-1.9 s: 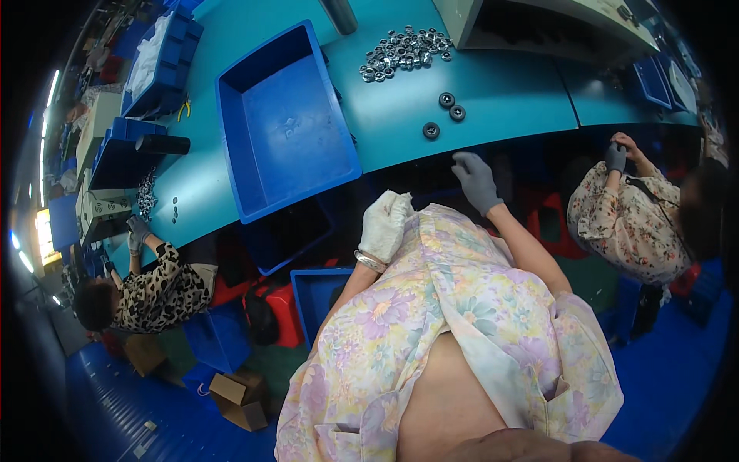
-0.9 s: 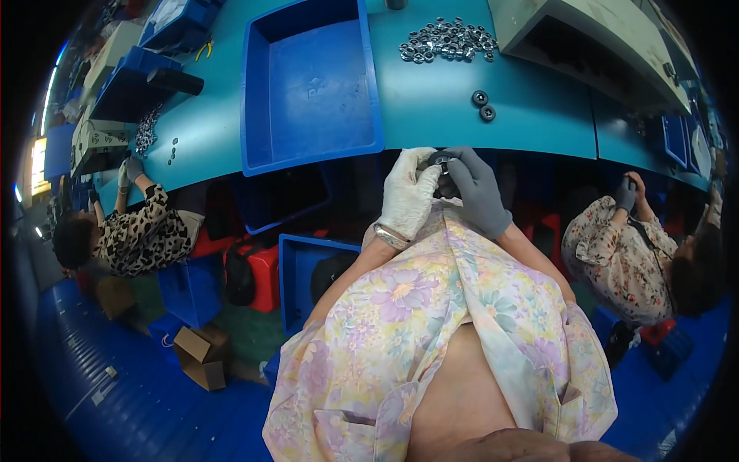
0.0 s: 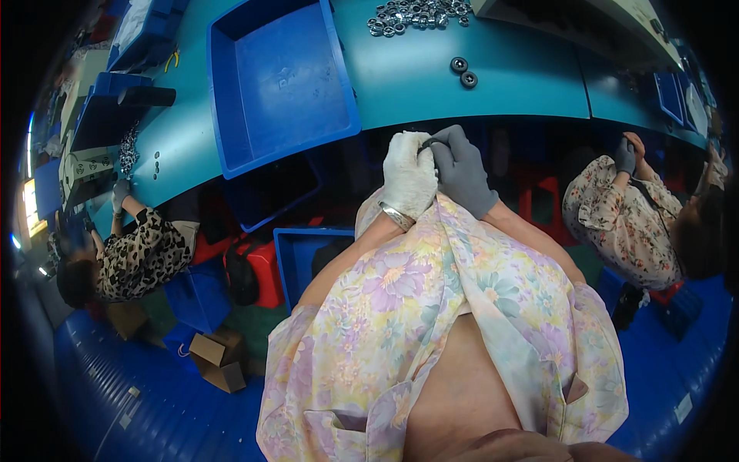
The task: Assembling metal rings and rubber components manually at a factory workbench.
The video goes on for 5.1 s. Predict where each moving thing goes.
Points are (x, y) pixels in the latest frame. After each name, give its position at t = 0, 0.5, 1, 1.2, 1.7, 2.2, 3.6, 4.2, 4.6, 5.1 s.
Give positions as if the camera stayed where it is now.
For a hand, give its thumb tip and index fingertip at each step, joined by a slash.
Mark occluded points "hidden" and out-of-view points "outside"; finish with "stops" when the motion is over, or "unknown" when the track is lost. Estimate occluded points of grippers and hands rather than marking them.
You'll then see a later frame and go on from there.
black rubber wheel with metal ring: (430, 148) (426, 149) (429, 154) (429, 161) (431, 160) (429, 165) (447, 144) (446, 155) (428, 140) (421, 131)
left hand: (425, 151)/(426, 142) (423, 155)/(422, 145) (420, 147)/(423, 137) (416, 148)/(420, 142) (427, 164)/(425, 150) (425, 168)/(424, 153) (407, 146)/(417, 147) (431, 151)/(436, 147) (425, 148)/(425, 139) (422, 135)/(420, 122)
right hand: (434, 146)/(436, 141) (432, 155)/(429, 143) (432, 169)/(426, 146) (429, 178)/(431, 147) (440, 166)/(442, 151) (435, 174)/(432, 154) (461, 132)/(434, 151) (462, 139)/(433, 159) (438, 143)/(432, 153) (428, 134)/(423, 139)

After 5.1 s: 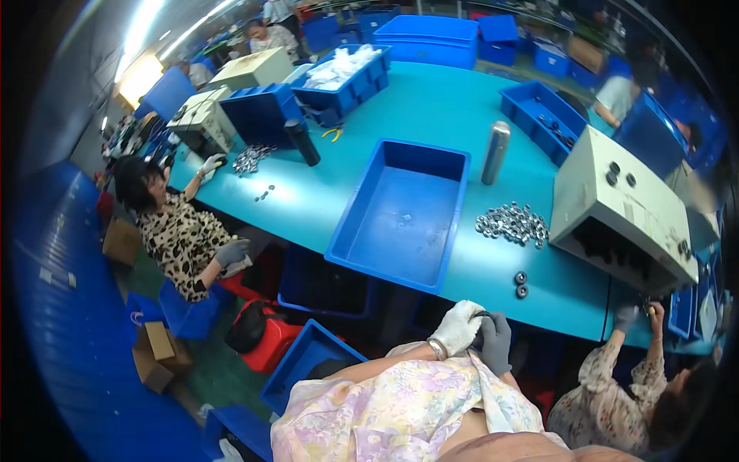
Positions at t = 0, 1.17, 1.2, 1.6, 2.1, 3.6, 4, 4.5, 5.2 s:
black rubber wheel with metal ring: (482, 316) (468, 312) (466, 312) (583, 358) hidden hidden hidden hidden hidden
black rubber wheel with metal ring: (521, 291) (521, 291) (521, 291) (521, 291) (521, 291) (485, 305) (484, 301) (473, 316) (476, 339)
left hand: (480, 320)/(482, 310) (469, 312)/(473, 303) (467, 313)/(471, 305) (460, 322)/(464, 318) (463, 328)/(469, 325) (479, 309)/(477, 302) (474, 304)/(477, 297) (471, 317)/(472, 308) (484, 320)/(482, 331)
right hand: (485, 321)/(480, 322) (479, 308)/(472, 309) (478, 308)/(471, 312) (581, 359)/(584, 350) (519, 331)/(532, 322) (485, 308)/(482, 306) (481, 307)/(479, 298) (477, 320)/(476, 311) (471, 347)/(486, 326)

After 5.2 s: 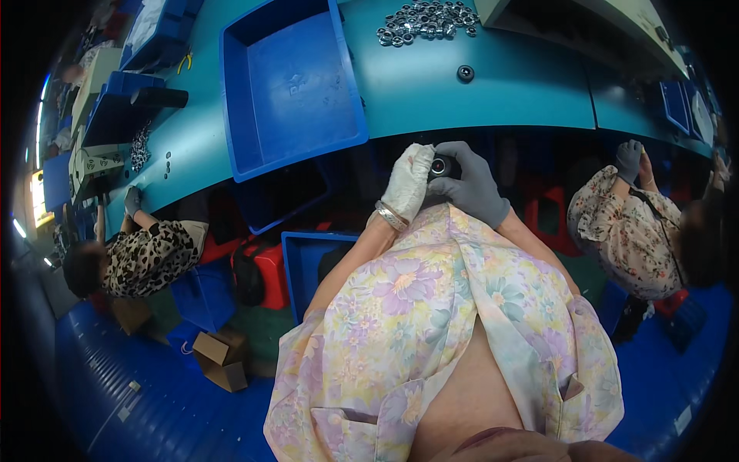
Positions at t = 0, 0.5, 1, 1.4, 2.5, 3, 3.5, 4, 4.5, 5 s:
black rubber wheel with metal ring: (440, 166) (446, 162) (446, 166) (471, 169) hidden hidden hidden hidden hidden hidden
black rubber wheel with metal ring: (465, 74) (465, 74) (465, 74) (465, 74) (448, 86) (451, 151) (447, 154) (441, 158) (445, 169) (454, 180)
left hand: (430, 146)/(437, 159) (440, 148)/(443, 158) (436, 154)/(446, 165) (428, 155)/(435, 173) (383, 166)/(389, 169) (446, 153)/(450, 144) (441, 157)/(441, 148) (435, 161)/(437, 152) (435, 160)/(443, 162) (443, 166)/(447, 180)
right hand: (431, 185)/(437, 151) (436, 186)/(445, 150) (443, 191)/(449, 154) (462, 184)/(467, 167) (454, 84)/(450, 85) (460, 153)/(456, 139) (451, 157)/(452, 146) (446, 163)/(445, 150) (444, 183)/(447, 156) (437, 202)/(452, 167)

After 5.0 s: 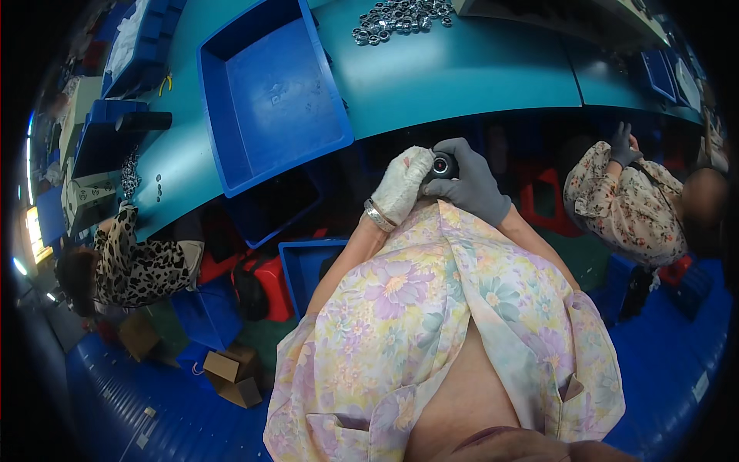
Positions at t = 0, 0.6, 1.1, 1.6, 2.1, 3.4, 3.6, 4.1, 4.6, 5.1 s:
black rubber wheel with metal ring: (441, 165) (461, 121) (471, 108) (467, 102) (459, 106) hidden hidden hidden hidden hidden
left hand: (428, 153)/(434, 167) (409, 129)/(423, 150) (410, 123)/(421, 141) (448, 124)/(452, 124) (446, 117)/(451, 130) (405, 160)/(411, 162) (396, 157)/(403, 160) (379, 154)/(385, 155) (414, 172)/(414, 172) (439, 193)/(435, 194)
right hand: (427, 190)/(437, 153) (467, 126)/(440, 136) (478, 117)/(447, 127) (470, 117)/(454, 128) (457, 119)/(451, 128) (484, 152)/(492, 151) (478, 161)/(479, 161) (484, 207)/(483, 209) (498, 202)/(498, 202) (481, 257)/(478, 259)

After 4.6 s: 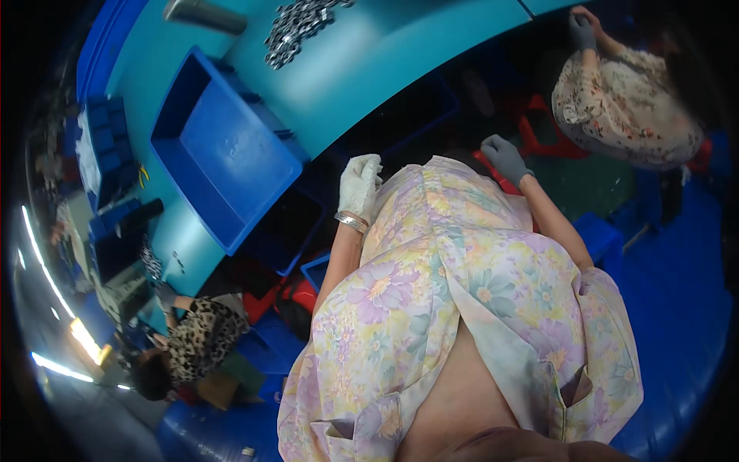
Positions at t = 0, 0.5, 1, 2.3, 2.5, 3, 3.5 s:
left hand: (376, 161)/(379, 159) (413, 168)/(411, 170) (416, 162)/(412, 163) (308, 76)/(280, 74) (306, 77)/(283, 79) (304, 74)/(282, 76) (302, 73)/(284, 76)
right hand: (483, 148)/(484, 148) (496, 206)/(494, 209) (482, 215)/(482, 218) (344, 30)/(333, 19) (338, 31)/(326, 20) (365, 34)/(359, 24) (378, 32)/(375, 24)

